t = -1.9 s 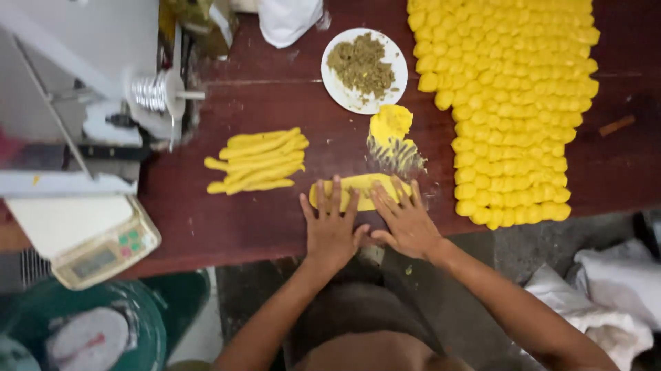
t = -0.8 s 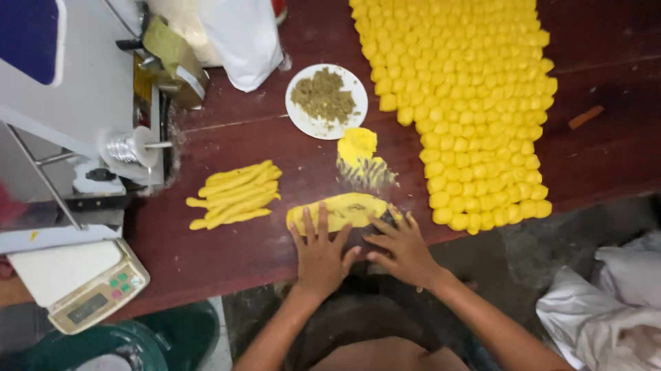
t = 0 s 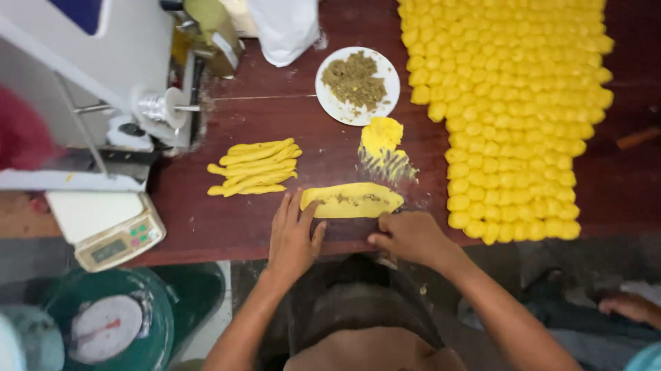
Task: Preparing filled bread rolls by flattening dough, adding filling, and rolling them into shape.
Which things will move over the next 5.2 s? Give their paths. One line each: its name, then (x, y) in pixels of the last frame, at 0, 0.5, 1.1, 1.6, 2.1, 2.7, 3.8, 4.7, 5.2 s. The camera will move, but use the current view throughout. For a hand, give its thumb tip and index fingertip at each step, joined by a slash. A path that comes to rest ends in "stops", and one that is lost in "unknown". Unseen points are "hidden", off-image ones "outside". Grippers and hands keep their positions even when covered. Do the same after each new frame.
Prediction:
yellow dough piece with filling: (351, 200) (341, 203) (337, 203) (339, 198) (346, 195) (344, 213) (360, 225) (234, 176) (236, 176)
left hand: (323, 223)/(315, 202) (306, 201)/(302, 199) (325, 217)/(314, 181) (330, 190)/(322, 153) (338, 188)/(327, 143) (340, 216)/(342, 179) (352, 236)/(348, 213) (200, 173)/(193, 156) (218, 182)/(211, 181)
right hand: (374, 235)/(389, 228) (357, 196)/(363, 189) (342, 214)/(361, 175) (339, 192)/(349, 146) (341, 190)/(348, 147) (347, 219)/(350, 177) (364, 232)/(362, 206) (275, 157)/(271, 149) (263, 166)/(265, 150)

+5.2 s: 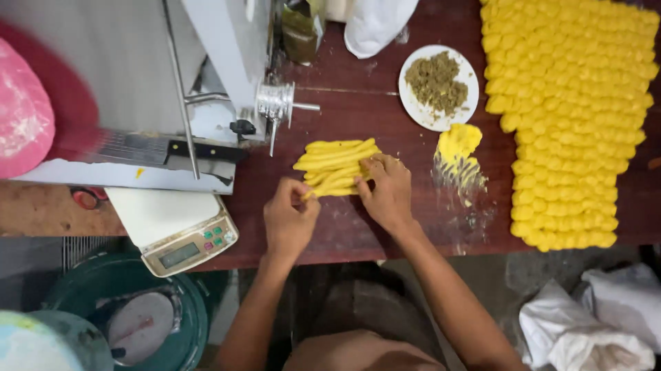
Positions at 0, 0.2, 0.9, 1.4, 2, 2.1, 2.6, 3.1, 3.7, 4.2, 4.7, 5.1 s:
yellow dough piece with filling: (336, 191) (343, 182) (341, 199) (336, 196) (348, 204) stops
yellow dough piece: (509, 123) (509, 123) (509, 123) (509, 123) (509, 123) (509, 123) (509, 123) (517, 142) (447, 222) (438, 227) (399, 265) (383, 290)
left hand: (317, 196)/(307, 193) (336, 189)/(326, 181) (316, 193)/(310, 186) (306, 208)/(302, 186) (353, 221)/(352, 190) (348, 208)/(350, 177) (479, 186)/(484, 169) (515, 150)/(540, 127) (447, 194)/(440, 219) (429, 198)/(426, 219) (392, 245)/(388, 264) (376, 266)/(370, 282)
right hand: (356, 180)/(362, 163) (350, 175)/(351, 160) (366, 187)/(373, 176) (360, 203)/(369, 200) (380, 205)/(385, 188) (395, 210)/(403, 190) (532, 219)/(544, 209) (563, 217)/(557, 207) (446, 222)/(454, 211) (454, 212)/(449, 217) (437, 220)/(451, 183) (441, 231)/(449, 198)

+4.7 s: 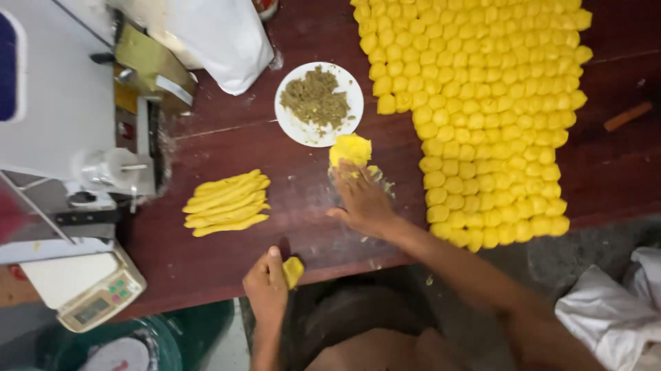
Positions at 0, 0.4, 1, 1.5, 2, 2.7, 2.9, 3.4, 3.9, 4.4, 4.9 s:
yellow dough piece: (292, 271) (274, 299) (344, 234) (345, 210) (341, 211) (347, 218) (339, 226) (325, 219) (330, 218) (318, 222) (326, 220)
left hand: (272, 255)/(281, 272) (254, 281)/(258, 295) (337, 241)/(336, 232) (327, 220)/(328, 205) (310, 226)/(313, 212) (312, 230)/(319, 225) (299, 236)/(305, 228) (276, 229)/(275, 219) (272, 216)/(266, 207) (241, 266)/(234, 255) (180, 253)/(175, 240)
right hand: (327, 216)/(335, 174) (325, 228)/(329, 192) (420, 213)/(382, 196) (327, 258)/(344, 221) (326, 246)/(348, 213) (313, 252)/(320, 221) (328, 244)/(346, 215) (311, 237)/(319, 210) (264, 280)/(269, 272) (286, 275)/(284, 238) (272, 140)/(289, 104)

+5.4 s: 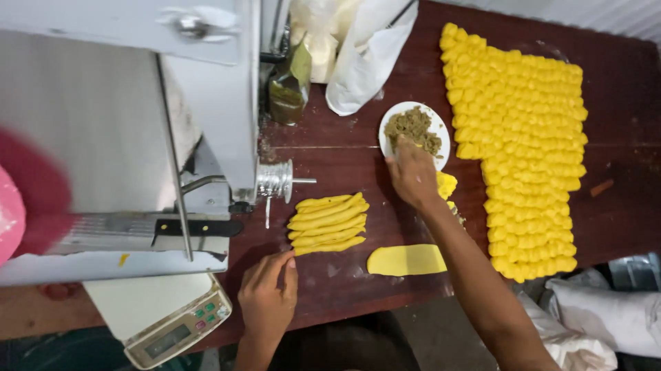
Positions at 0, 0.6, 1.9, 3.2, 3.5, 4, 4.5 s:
yellow dough piece: (408, 260) (408, 260) (391, 249) (393, 249) (406, 254) (413, 252) (405, 259)
pinch of brown filling: (405, 142) (411, 148) (381, 245) (390, 248) stops
left hand: (292, 265)/(290, 253) (281, 277)/(280, 265) (377, 286)/(377, 280) (381, 281)/(386, 255) (389, 271)/(387, 243) (405, 283)/(397, 260) (386, 282)/(385, 261)
right hand: (391, 161)/(401, 138) (418, 153)/(412, 146) (395, 288)/(386, 260) (398, 291)/(403, 253) (398, 294)/(406, 257) (428, 283)/(438, 253) (427, 301)/(426, 268)

